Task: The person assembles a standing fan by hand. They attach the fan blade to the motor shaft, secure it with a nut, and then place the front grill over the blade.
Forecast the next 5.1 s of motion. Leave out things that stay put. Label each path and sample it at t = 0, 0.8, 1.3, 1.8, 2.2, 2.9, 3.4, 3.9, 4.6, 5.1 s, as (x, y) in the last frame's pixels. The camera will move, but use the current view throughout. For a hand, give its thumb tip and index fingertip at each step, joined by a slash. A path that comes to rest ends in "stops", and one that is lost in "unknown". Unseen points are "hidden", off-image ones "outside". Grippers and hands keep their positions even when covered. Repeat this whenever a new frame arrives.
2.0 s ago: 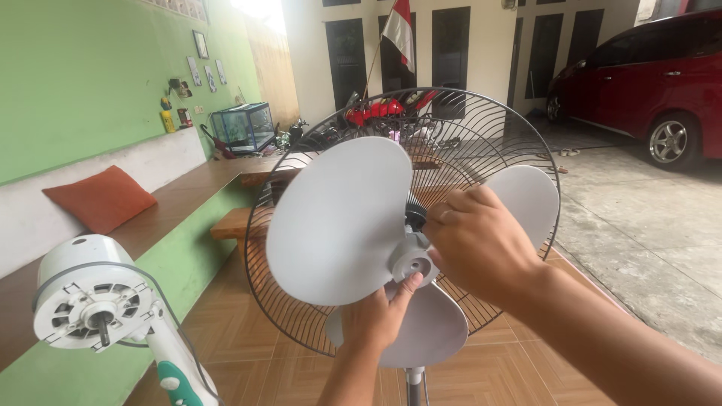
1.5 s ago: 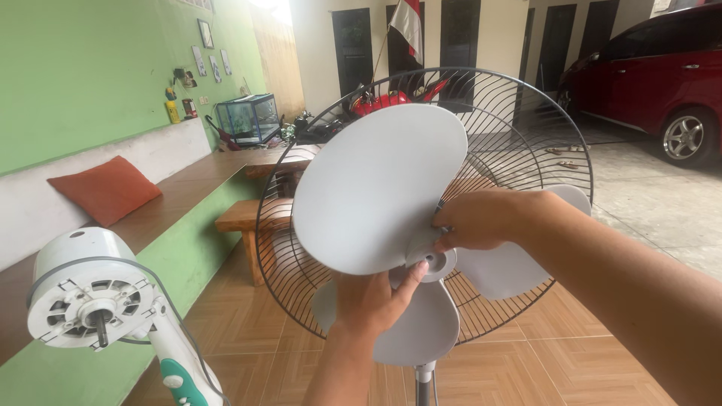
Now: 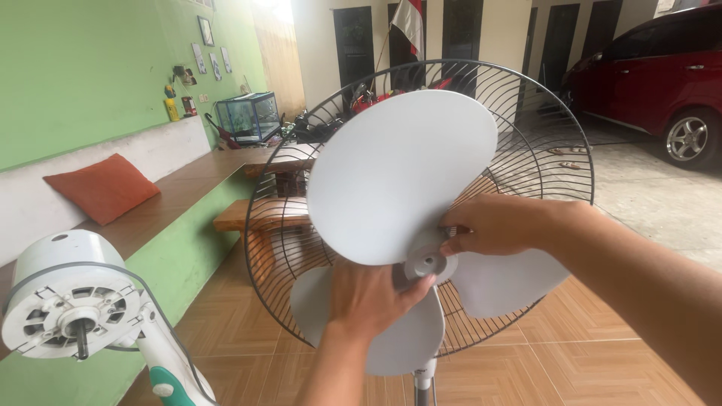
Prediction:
light grey three-blade fan propeller: (424, 250) (421, 251) (425, 250) (421, 246) (422, 250) (437, 270) (440, 265) (425, 268) (426, 263) (421, 260)
left hand: (432, 277)/(401, 241) (275, 190)/(297, 180) (275, 194)/(298, 180) (270, 200)/(292, 190) (273, 206)/(260, 178) (352, 235)/(329, 178) (321, 243)/(311, 219) (315, 247)/(309, 225) (329, 240)/(325, 209) (313, 243)/(305, 223)
right hand: (444, 248)/(447, 233) (440, 246)/(451, 242) (441, 244)/(453, 237) (438, 244)/(444, 232) (440, 249)/(442, 229) (471, 271)/(470, 250) (385, 315)/(397, 253) (391, 246)/(410, 189) (372, 233)/(375, 166) (486, 259)/(470, 204)

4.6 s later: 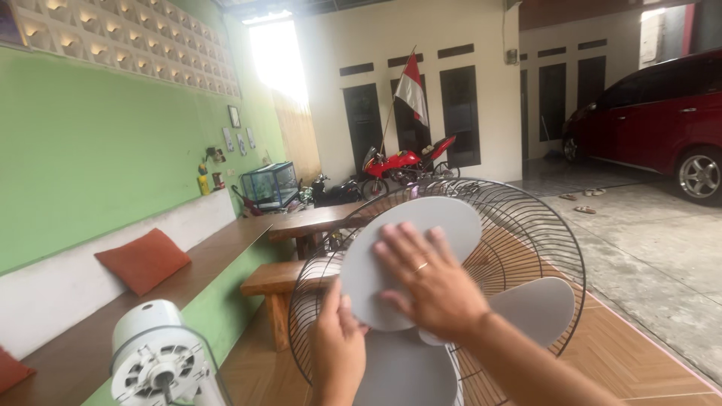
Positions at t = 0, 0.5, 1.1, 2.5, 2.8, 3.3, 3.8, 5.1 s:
left hand: (346, 298)/(341, 272) (333, 302)/(325, 284) (342, 326)/(299, 287) outside outside outside outside outside
right hand: (380, 291)/(379, 236) (481, 307)/(461, 259) (516, 311)/(486, 263) outside/(425, 380) outside/(378, 405) outside outside outside

